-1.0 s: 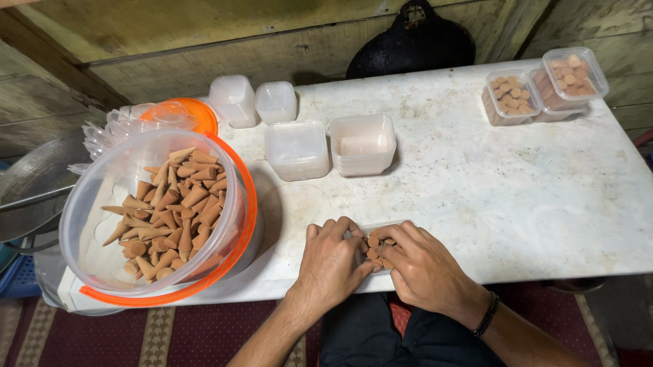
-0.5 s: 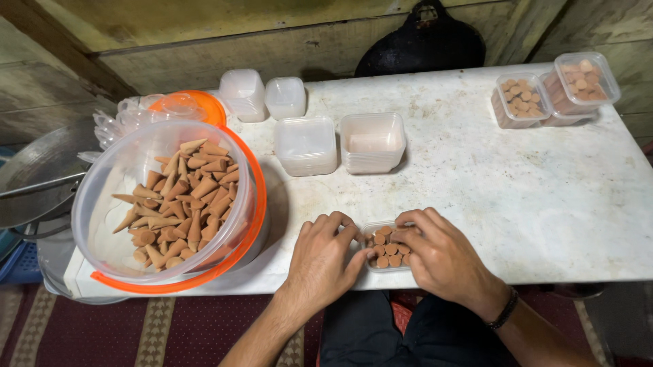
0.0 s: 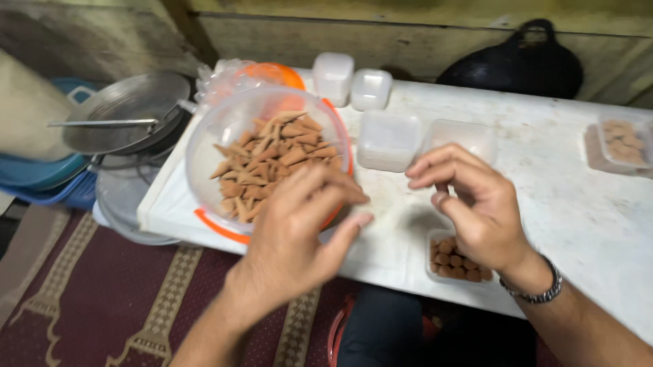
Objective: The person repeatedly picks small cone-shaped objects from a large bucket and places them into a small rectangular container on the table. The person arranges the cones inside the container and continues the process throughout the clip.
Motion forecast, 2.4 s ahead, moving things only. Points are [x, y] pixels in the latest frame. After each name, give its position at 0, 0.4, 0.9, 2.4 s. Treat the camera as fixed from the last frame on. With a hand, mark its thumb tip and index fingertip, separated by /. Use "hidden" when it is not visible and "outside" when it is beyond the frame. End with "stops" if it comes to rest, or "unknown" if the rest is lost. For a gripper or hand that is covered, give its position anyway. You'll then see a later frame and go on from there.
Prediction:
small brown cone: hidden hidden [282, 127] [274, 151]
left hand: [368, 210]/[359, 202] [257, 152]/[265, 149] [242, 135]/[252, 129] [290, 146]/[284, 140]
right hand: [438, 193]/[414, 191] [335, 141]/[300, 143] [322, 131]/[282, 122] [361, 150]/[342, 137]

